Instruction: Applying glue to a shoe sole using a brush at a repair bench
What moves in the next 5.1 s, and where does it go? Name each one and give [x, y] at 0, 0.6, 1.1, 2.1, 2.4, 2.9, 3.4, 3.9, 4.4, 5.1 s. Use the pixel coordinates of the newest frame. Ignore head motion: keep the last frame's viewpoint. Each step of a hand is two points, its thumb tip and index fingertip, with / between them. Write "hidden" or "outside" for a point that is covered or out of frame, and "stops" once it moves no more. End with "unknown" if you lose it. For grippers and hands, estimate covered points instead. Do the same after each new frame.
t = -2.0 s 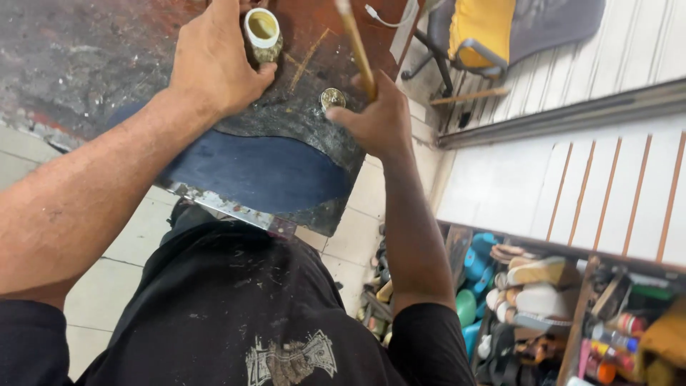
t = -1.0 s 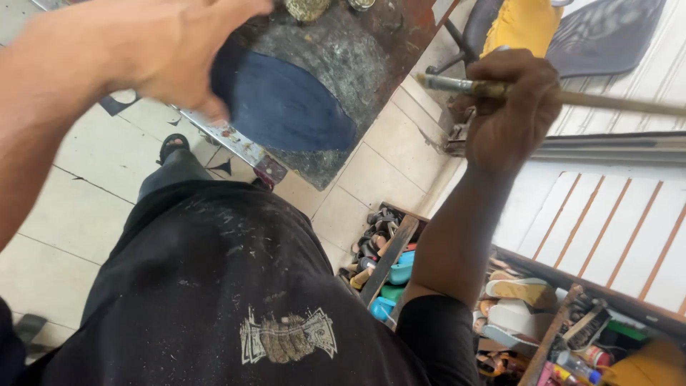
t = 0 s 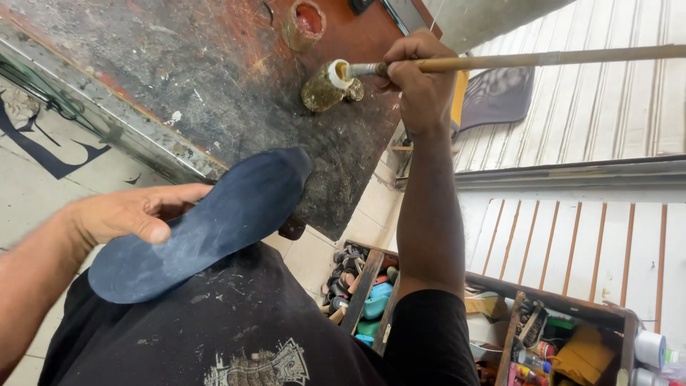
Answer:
dark blue shoe sole: [209, 227] [214, 234] [185, 197] [103, 294] [56, 321] [52, 366] [215, 378] outside outside outside
long wooden-handled brush: [514, 60] [419, 46] [464, 74] [359, 264] [349, 310] [280, 262] [435, 218] [444, 260] [411, 297] [427, 258]
left hand: [164, 236]/[232, 204] [141, 211]/[234, 204] [118, 196]/[175, 170] [57, 321]/[78, 242] [66, 373]/[53, 165] [107, 373]/[41, 219] [247, 376]/[193, 258] [306, 381]/[239, 274] outside/[158, 312] outside/[166, 279]
right hand: [395, 63]/[389, 68] [349, 74]/[353, 69] [417, 71]/[422, 67] [181, 231]/[213, 222] [139, 287]/[158, 283] [49, 233]/[61, 261] [288, 218]/[316, 236] [329, 289]/[330, 287] [265, 313]/[272, 315] [280, 255]/[286, 271]

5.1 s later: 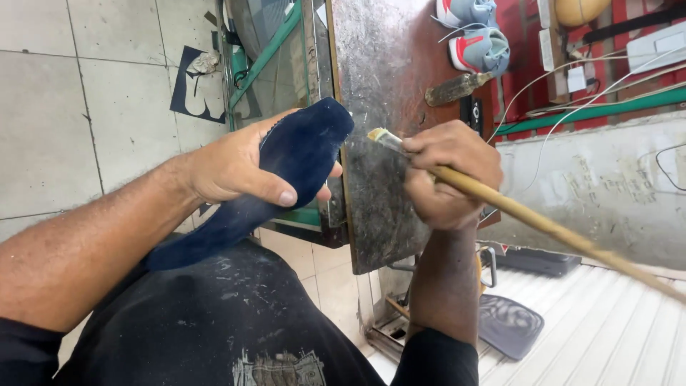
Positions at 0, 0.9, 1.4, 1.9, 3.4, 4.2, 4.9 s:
dark blue shoe sole: [270, 182] [313, 201] [315, 208] [312, 218] [312, 214] [297, 196] [292, 219]
long wooden-handled brush: [514, 210] [521, 205] [530, 196] [528, 208] [523, 195] [587, 189] [548, 173]
left hand: [294, 205]/[335, 134] [337, 220]/[355, 126] [332, 230]/[359, 142] [313, 230]/[359, 164] [313, 227]/[356, 152] [269, 94]/[335, 130] [258, 161]/[312, 165]
right hand: [414, 165]/[414, 174] [414, 145]/[432, 149] [428, 138]/[443, 147] [442, 157]/[456, 166] [429, 171]/[436, 174] [525, 145]/[527, 155] [469, 170]/[474, 168]

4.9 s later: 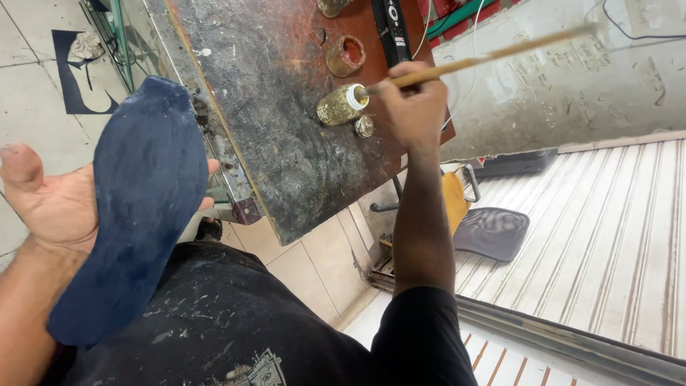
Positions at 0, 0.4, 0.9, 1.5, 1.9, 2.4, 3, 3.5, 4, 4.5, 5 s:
dark blue shoe sole: [139, 212] [139, 209] [150, 204] [149, 205] [116, 196] [13, 209] outside outside outside outside outside
long wooden-handled brush: [472, 62] [451, 102] [373, 130] [370, 102] [408, 127] [430, 105] [331, 127] [287, 89] [304, 77] [317, 118] [317, 87]
left hand: [24, 151]/[148, 134] [23, 148]/[147, 125] [75, 202]/[188, 121] [146, 238]/[179, 107] [118, 231]/[143, 71] outside/[50, 68] outside outside/[29, 71] outside outside/[2, 79] outside/[24, 100]
right hand: [382, 86]/[386, 81] [427, 93]/[429, 92] [272, 132]/[292, 117] [229, 114]/[255, 114] [222, 129]/[246, 132] [212, 65]/[226, 71] [66, 75]/[97, 72] [17, 41]/[60, 63] [129, 109]/[149, 111] [156, 97]/[169, 111] [160, 113]/[165, 118]

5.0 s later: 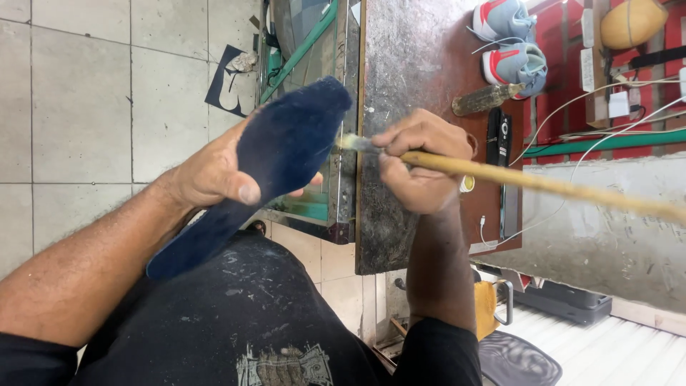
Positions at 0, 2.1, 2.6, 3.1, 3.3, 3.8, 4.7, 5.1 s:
dark blue shoe sole: [266, 177] hidden hidden [274, 191] [305, 189] [324, 192] [307, 200] [304, 206]
long wooden-handled brush: [509, 178] [630, 237] [560, 192] [528, 219] [531, 242] [506, 203] [483, 249] [476, 240]
right hand: [383, 150]/[388, 155] [537, 192]/[528, 195] [478, 179]/[484, 177] [516, 205]/[515, 209] [545, 222]/[517, 213] [402, 159]/[415, 164] [374, 184]/[379, 206] [353, 206]/[367, 230]

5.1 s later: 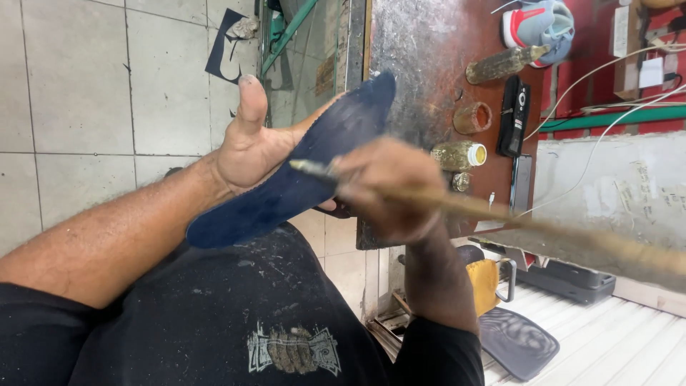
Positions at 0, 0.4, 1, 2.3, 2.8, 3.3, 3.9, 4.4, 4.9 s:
dark blue shoe sole: [300, 177] [303, 182] [297, 191] [285, 174] [371, 182] [374, 199] [332, 191] [341, 184] [351, 204]
long wooden-handled brush: [488, 214] [540, 159] [533, 122] [497, 266] [642, 203] [620, 193] [509, 231] [513, 201] [513, 207]
left hand: [244, 94]/[346, 103] [233, 101]/[351, 109] [241, 151]/[337, 127] [213, 127]/[238, 152] [343, 167]/[390, 155] [375, 171]/[403, 168] [327, 160]/[345, 174] [328, 145]/[360, 171] [303, 175]/[351, 191]
right hand: [352, 176]/[368, 203] [431, 96]/[456, 107] [419, 109]/[432, 114] [358, 205]/[353, 221] [527, 163]/[523, 164] [540, 166]/[546, 168] [453, 203]/[455, 201] [426, 175]/[431, 183] [414, 191]/[417, 199]

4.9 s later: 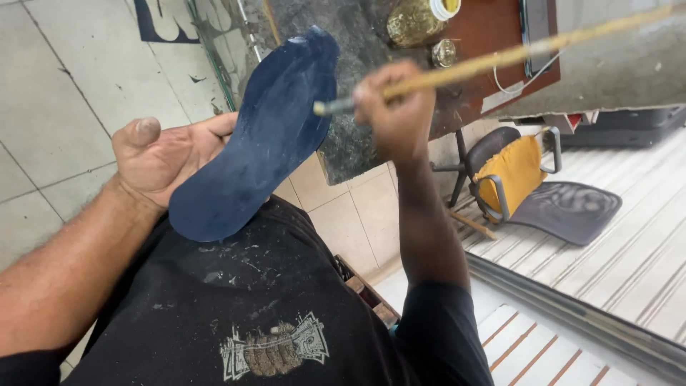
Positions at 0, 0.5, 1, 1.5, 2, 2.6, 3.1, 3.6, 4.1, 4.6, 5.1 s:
dark blue shoe sole: [263, 139] [256, 139] [254, 139] [243, 139] [253, 138] [258, 132] [259, 133] [235, 93] [211, 78] [214, 115] [197, 149]
long wooden-handled brush: [498, 59] [487, 69] [464, 103] [452, 93] [463, 109] [477, 127] [479, 142] [434, 221] [461, 148] [376, 201] [462, 217]
left hand: [154, 126]/[266, 121] [158, 137]/[265, 122] [175, 139]/[254, 105] [162, 145]/[268, 94] [181, 138]/[266, 91] [186, 130]/[269, 88] [172, 134]/[251, 99] [189, 139]/[260, 98] [142, 167]/[225, 70] [149, 186]/[211, 126] [154, 161]/[243, 135]
right hand: [359, 90]/[365, 99] [361, 98]/[372, 108] [325, 102]/[335, 109] [307, 85]/[316, 95] [325, 112]/[338, 128] [350, 129]/[364, 141] [342, 143]/[356, 157] [317, 149]/[336, 159] [357, 91]/[373, 123] [269, 132]/[302, 151] [335, 76]/[343, 93]

